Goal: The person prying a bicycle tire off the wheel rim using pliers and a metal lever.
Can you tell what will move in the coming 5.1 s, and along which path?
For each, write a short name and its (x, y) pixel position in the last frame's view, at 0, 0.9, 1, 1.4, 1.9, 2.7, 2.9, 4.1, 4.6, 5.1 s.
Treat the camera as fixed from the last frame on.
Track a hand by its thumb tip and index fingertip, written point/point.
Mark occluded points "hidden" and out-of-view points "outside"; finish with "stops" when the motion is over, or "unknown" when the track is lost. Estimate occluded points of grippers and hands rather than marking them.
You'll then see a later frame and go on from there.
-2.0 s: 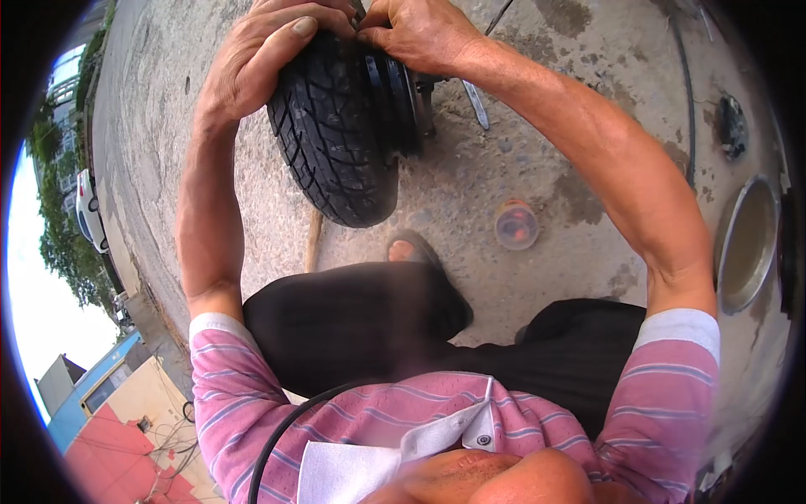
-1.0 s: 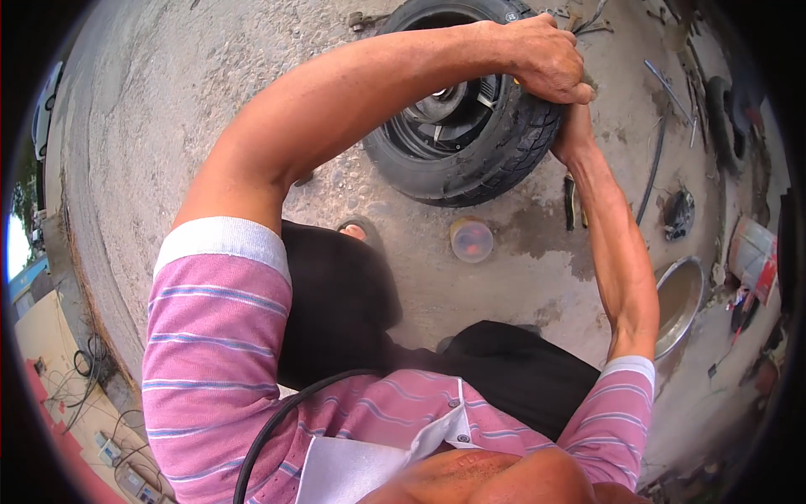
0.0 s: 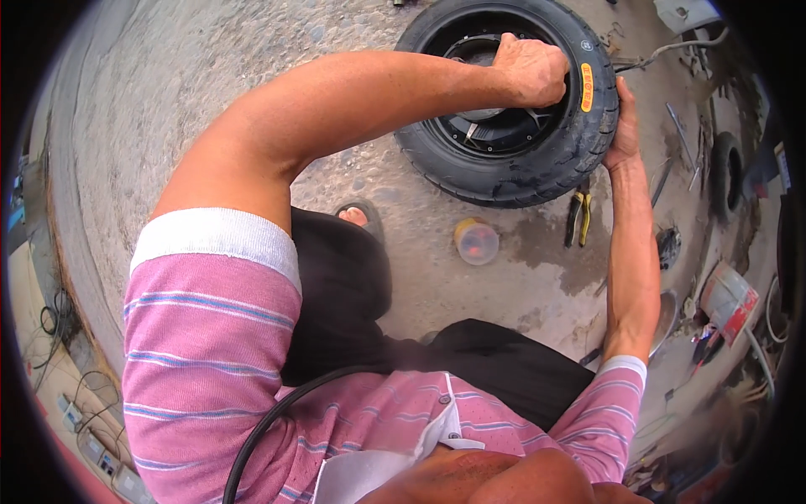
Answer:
black tire on hub-motor wheel: (504, 101) (497, 95) (501, 95) (507, 99) (502, 96) (502, 88) (505, 81) (510, 93) (508, 97) (503, 99)
green and yellow pliers: hidden outside outside outside outside outside outside outside (535, 136) (541, 150)
left hand: (554, 89)/(549, 80) (551, 88)/(543, 79) (553, 90)/(549, 81) (550, 82)/(551, 73) (524, 16)/(511, 16) outside outside outside (520, 158)/(501, 186) (540, 171)/(533, 202)
right hand: (620, 79)/(584, 73) (572, 78)/(599, 65) (582, 81)/(587, 71) (590, 83)/(578, 78) (591, 83)/(582, 82) (591, 100)/(593, 88) (590, 97)/(595, 86) (592, 99)/(583, 91) (583, 108)/(577, 98) (590, 105)/(579, 96)

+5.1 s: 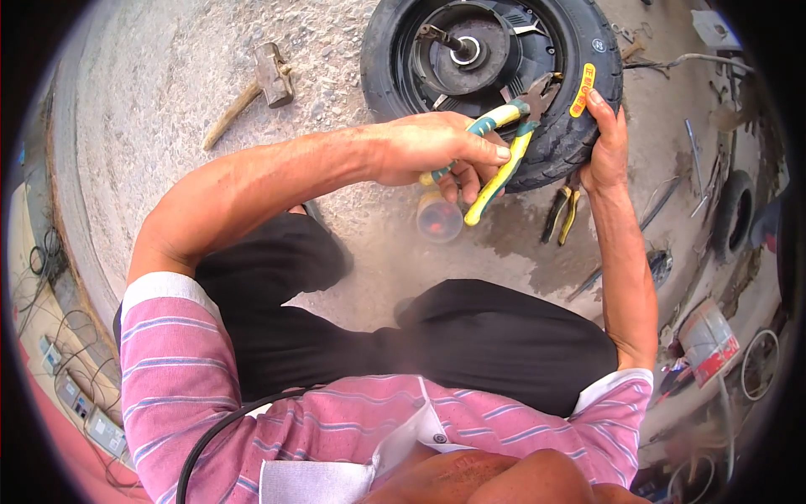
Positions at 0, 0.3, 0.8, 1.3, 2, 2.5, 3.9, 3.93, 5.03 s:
green and yellow pliers: (510, 129) (515, 124) (511, 117) (532, 124) (519, 125) (517, 121) (524, 121) (525, 121) (488, 215)
bent brass valve stem: (555, 77) (555, 77) (557, 72) (564, 75) (560, 72) (562, 69) (557, 69) (556, 68) (569, 65)
left hand: (509, 154)/(496, 187) (516, 142)/(511, 175) (502, 114)/(538, 150) (547, 165)/(542, 168) (527, 140)/(539, 163) (520, 141)/(538, 165) (526, 138)/(544, 159) (526, 136)/(546, 158) (453, 247)/(466, 235)
right hand: (590, 93)/(581, 82) (594, 95)/(583, 80) (596, 92)/(580, 78) (596, 89)/(584, 82) (597, 86)/(584, 79) (601, 84)/(584, 77) (602, 86)/(583, 76) (601, 85)/(582, 76) (613, 78)/(596, 67)

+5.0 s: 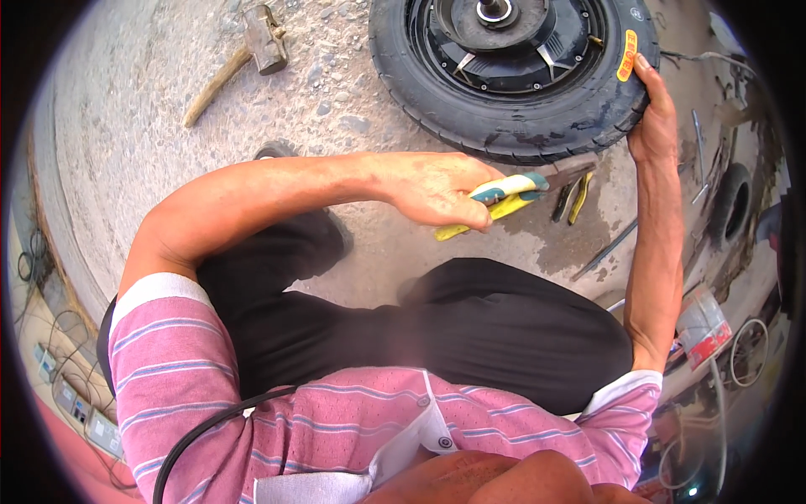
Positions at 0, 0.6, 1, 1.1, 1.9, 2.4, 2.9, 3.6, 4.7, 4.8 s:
black tire on hub-motor wheel: (511, 45) (514, 40) (516, 37) (515, 36) (516, 34) (516, 25) (514, 30) (515, 46) (524, 49) (525, 48)
green and yellow pliers: (519, 192) (543, 86) (553, 83) (553, 85) (569, 96) (564, 85) (573, 91) (526, 126) (534, 216) (534, 216)
left hand: (480, 225)/(489, 212) (538, 112)/(536, 133) (561, 94)/(563, 120) (568, 94)/(571, 123) (594, 132)/(593, 132) (587, 108)/(591, 121) (590, 127)/(590, 132) (514, 163)/(518, 164) (595, 4)/outside (594, 7)/outside
right hand: (641, 61)/(623, 47) (638, 65)/(619, 52) (636, 65)/(617, 53) (636, 65)/(617, 54) (634, 66)/(616, 56) (636, 56)/(615, 46) (638, 62)/(616, 50) (652, 31)/(628, 25) (643, 6)/outside (640, 5)/outside

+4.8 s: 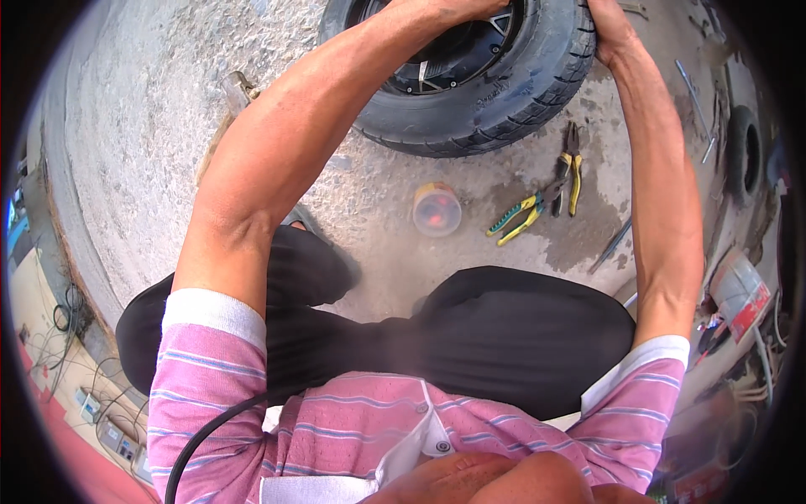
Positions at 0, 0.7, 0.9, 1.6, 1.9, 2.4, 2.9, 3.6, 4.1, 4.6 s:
black tire on hub-motor wheel: (460, 53) (463, 50) (458, 53) (434, 49) (350, 28) (302, 17) (252, 47) (242, 84) (251, 84) (235, 64)
left hand: outside outside outside outside outside (287, 24)/(304, 3) outside (202, 31)/(217, 12) (213, 31)/(228, 15) (222, 28)/(239, 15)
right hand: outside outside outside outside (348, 93)/outside (235, 157)/outside outside outside outside outside

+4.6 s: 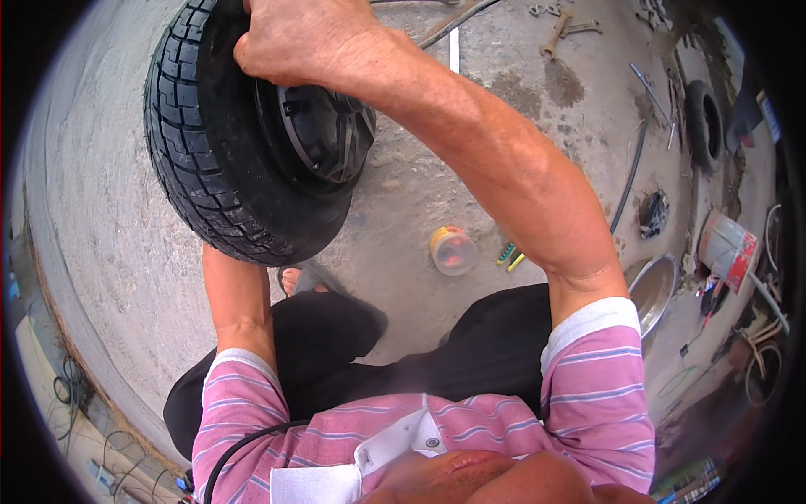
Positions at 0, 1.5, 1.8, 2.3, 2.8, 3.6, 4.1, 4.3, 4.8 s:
black tire on hub-motor wheel: (258, 130) (265, 149) (262, 153) (270, 150) (257, 152) (263, 146) stops
left hand: (233, 89)/(246, 76) (252, 64)/(260, 47) (197, 71)/(232, 51) (195, 62)/(234, 52) (190, 53)/(232, 44) (183, 60)/(222, 55) (190, 54)/(229, 55) (195, 54)/(232, 48) (197, 55)/(229, 45)
right hand: (264, 10)/outside (274, 23)/outside (292, 34)/(302, 6) (301, 31)/(305, 14) (286, 31)/(282, 25) (303, 26)/(310, 16) (304, 22)/(307, 15) (310, 13)/(310, 11) outside/(314, 0)

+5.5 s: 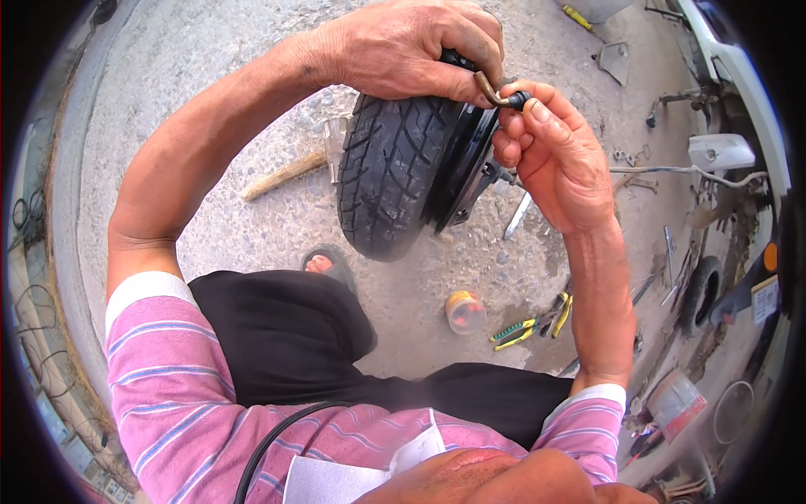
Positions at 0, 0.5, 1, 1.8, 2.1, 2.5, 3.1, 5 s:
black tire on hub-motor wheel: (413, 151) (411, 148) (409, 145) (418, 150) (416, 151) (420, 152) (420, 154) (531, 195)
bent brass valve stem: (499, 98) (504, 94) (505, 91) (472, 91) (474, 69) (472, 77) hidden hidden
left hand: (480, 99)/(492, 80) (484, 88)/(487, 77) (488, 78)/(490, 74) (471, 56)/(468, 69) (468, 50)/(469, 63) (469, 53)/(470, 66) (482, 60)/(479, 72) (563, 176)/(566, 160)
right hand: (543, 106)/(510, 90) (527, 100)/(504, 86) (532, 94)/(513, 81) (493, 76)/(501, 76) (483, 66)/(487, 60) (485, 79)/(480, 66) (487, 87)/(487, 86) (638, 206)/(604, 186)

